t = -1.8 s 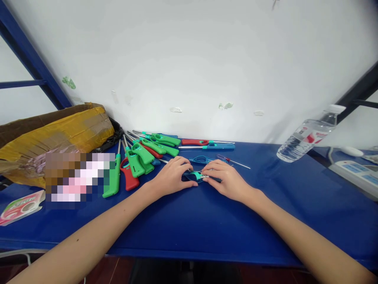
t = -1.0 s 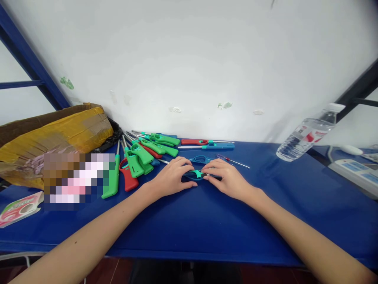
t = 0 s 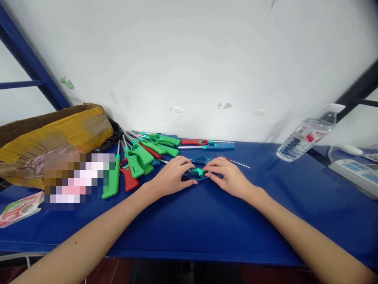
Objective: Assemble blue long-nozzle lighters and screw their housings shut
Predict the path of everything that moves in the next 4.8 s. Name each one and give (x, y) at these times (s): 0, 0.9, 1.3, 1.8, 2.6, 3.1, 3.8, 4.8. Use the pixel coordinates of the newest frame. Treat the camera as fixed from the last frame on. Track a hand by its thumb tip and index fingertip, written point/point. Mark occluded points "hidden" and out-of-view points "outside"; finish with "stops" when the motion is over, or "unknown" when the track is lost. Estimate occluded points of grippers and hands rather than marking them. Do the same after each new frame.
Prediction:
left hand: (197, 183)/(198, 170) (193, 176)/(193, 169) (194, 176)/(197, 170) (194, 174)/(195, 174) (193, 173)/(194, 172) (192, 171)/(193, 170) (192, 170)/(195, 170) (192, 168)/(194, 168)
right hand: (207, 174)/(202, 173) (207, 177)/(200, 175) (207, 175)/(200, 171) (206, 174)/(198, 171) (212, 168)/(204, 165) (212, 163)/(207, 164) (209, 168)/(205, 166) (206, 169)/(206, 169)

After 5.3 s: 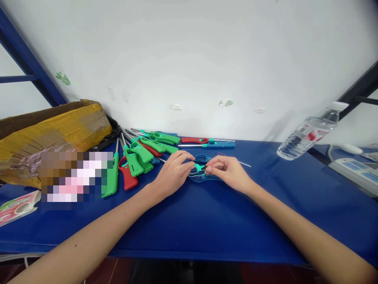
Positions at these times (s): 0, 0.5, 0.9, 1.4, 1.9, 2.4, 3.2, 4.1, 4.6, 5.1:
left hand: (193, 167)/(196, 168) (193, 167)/(195, 168) (191, 167)/(195, 170) (191, 167)/(195, 171) (192, 169)/(196, 171) (194, 171)/(199, 171) (192, 173)/(194, 174) (191, 171)/(193, 171) (193, 176)/(196, 172) (188, 173)/(192, 172)
right hand: (205, 170)/(206, 169) (206, 170)/(206, 169) (206, 169)/(205, 170) (208, 171)/(205, 171) (207, 174)/(202, 173) (206, 175)/(203, 174) (208, 171)/(205, 171) (210, 176)/(206, 177) stops

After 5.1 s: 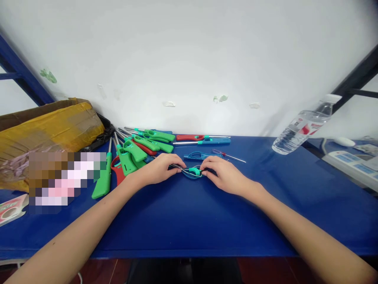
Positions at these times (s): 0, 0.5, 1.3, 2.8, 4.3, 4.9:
left hand: (182, 171)/(187, 170) (181, 169)/(186, 169) (182, 169)/(186, 169) (191, 173)/(195, 167) (190, 166)/(194, 162) (190, 166)/(193, 165)
right hand: (205, 172)/(200, 173) (205, 171)/(201, 173) (206, 169)/(202, 170) (205, 166)/(201, 169) (202, 165)/(200, 163) (205, 166)/(198, 165)

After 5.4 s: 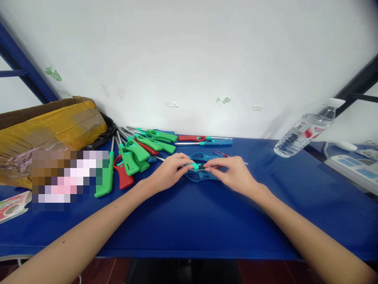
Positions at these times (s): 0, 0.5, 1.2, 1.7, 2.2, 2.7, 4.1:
lighter nozzle and teal trigger assembly: (196, 166) (195, 167) (194, 165) (196, 168) (196, 169) (197, 169) (192, 160)
left hand: (193, 167)/(196, 167) (192, 166)/(196, 167) (191, 165)/(198, 163) (193, 168)/(201, 166) (193, 168)/(199, 167) (193, 169)/(199, 167) (188, 158)/(191, 158)
right hand: (209, 168)/(203, 169) (209, 169)/(202, 170) (210, 169)/(204, 172) (210, 172)/(204, 175) (207, 172)/(204, 174) (202, 175)/(202, 175) (206, 167)/(205, 164)

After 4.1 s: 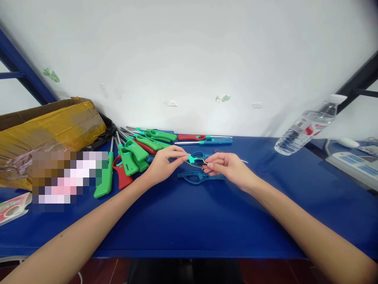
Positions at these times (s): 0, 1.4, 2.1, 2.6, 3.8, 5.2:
lighter nozzle and teal trigger assembly: (191, 159) (197, 165) (200, 168) (200, 169) (199, 176) (200, 176)
left hand: (188, 157)/(191, 157) (192, 163)/(194, 161) (196, 167)/(198, 166) (194, 169)/(194, 168) (196, 177)/(195, 175) (197, 176)/(196, 175)
right hand: (205, 166)/(205, 163) (214, 166)/(213, 165) (209, 171)/(207, 170) (209, 171)/(207, 167) (208, 179)/(203, 179) (208, 179)/(202, 179)

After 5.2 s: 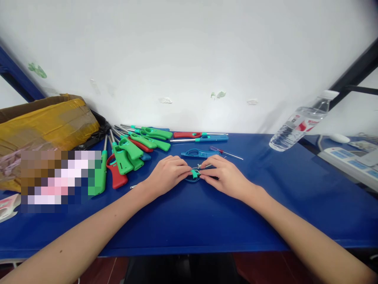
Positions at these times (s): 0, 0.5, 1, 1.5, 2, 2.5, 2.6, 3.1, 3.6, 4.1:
left hand: (193, 174)/(191, 172) (177, 180)/(178, 173) (170, 174)/(171, 175) (178, 173)/(182, 173) (177, 172)/(182, 172) (180, 173)/(187, 171) stops
right hand: (203, 176)/(197, 176) (198, 176)/(190, 170) (196, 177)/(189, 174) (197, 176)/(190, 172) (198, 176)/(191, 172) (198, 176)/(192, 171) (199, 176)/(191, 172) (200, 176)/(192, 175) (211, 165)/(198, 163) (202, 177)/(196, 173)

